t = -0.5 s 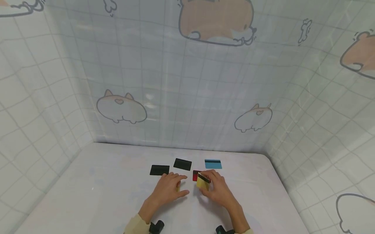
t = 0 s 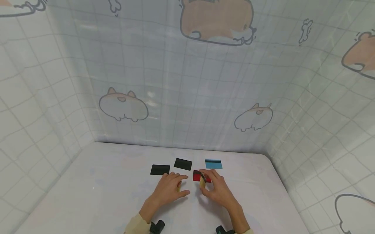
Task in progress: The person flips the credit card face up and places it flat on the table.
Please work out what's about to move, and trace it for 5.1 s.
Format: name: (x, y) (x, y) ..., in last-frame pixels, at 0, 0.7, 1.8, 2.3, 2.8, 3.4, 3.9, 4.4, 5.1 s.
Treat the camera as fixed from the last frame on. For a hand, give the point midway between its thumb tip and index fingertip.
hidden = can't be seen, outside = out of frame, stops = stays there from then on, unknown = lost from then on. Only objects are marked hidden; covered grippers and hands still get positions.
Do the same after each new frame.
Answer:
yellow credit card: (203, 181) (202, 180) (197, 182) (197, 183) (197, 185) (196, 189) stops
left hand: (183, 187) (184, 187) (186, 189) (185, 189) (185, 191) (183, 194) stops
right hand: (195, 181) (196, 181) (195, 181) (194, 182) (195, 184) (197, 190) (196, 194) stops

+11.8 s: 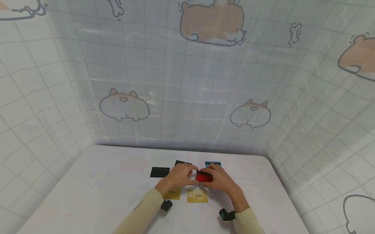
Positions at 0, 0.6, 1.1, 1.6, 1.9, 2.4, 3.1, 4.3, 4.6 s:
red VIP credit card: (204, 177) (206, 175) (205, 173) (207, 173) (207, 174) (208, 173) (206, 171) (201, 168) (200, 168)
right hand: (196, 180) (197, 177) (198, 176) (197, 175) (198, 175) (199, 173) (197, 171) (198, 168) (198, 168)

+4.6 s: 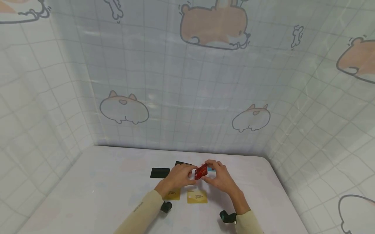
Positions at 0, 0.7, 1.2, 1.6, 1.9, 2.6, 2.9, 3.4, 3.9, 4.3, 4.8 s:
red VIP credit card: (201, 172) (200, 173) (200, 173) (201, 174) (201, 175) (199, 180) (200, 181) (200, 182) (200, 179) (199, 176) (199, 175)
left hand: (192, 177) (190, 177) (189, 177) (189, 178) (189, 178) (187, 183) (188, 183) (188, 184) (188, 181) (187, 178) (188, 177)
right hand: (199, 172) (199, 173) (200, 173) (201, 176) (201, 177) (200, 183) (200, 183) (201, 185) (200, 182) (200, 179) (200, 178)

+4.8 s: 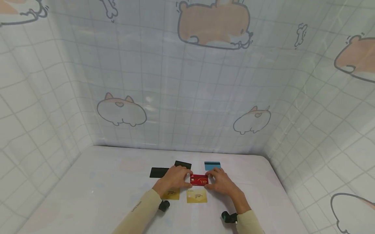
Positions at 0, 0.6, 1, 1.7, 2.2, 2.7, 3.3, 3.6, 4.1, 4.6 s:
light blue credit card: (213, 166) (213, 166) (213, 166) (213, 166) (213, 166) (213, 171) stops
left hand: (187, 182) (191, 176) (193, 172) (195, 172) (199, 170) (201, 170) stops
right hand: (200, 183) (206, 176) (213, 172) stops

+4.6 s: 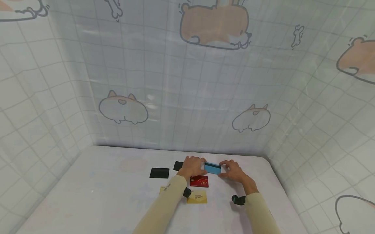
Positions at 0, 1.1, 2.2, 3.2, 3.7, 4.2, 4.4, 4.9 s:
light blue credit card: (213, 168) (213, 167) (207, 164) (204, 167) (203, 167) (204, 169) (205, 169) (206, 171)
left hand: (201, 169) (201, 167) (196, 165) (193, 168) (192, 168) (193, 169) (193, 170) (195, 172)
right hand: (215, 172) (214, 171) (209, 167) (205, 170) (204, 170) (201, 171) (200, 172) (200, 174)

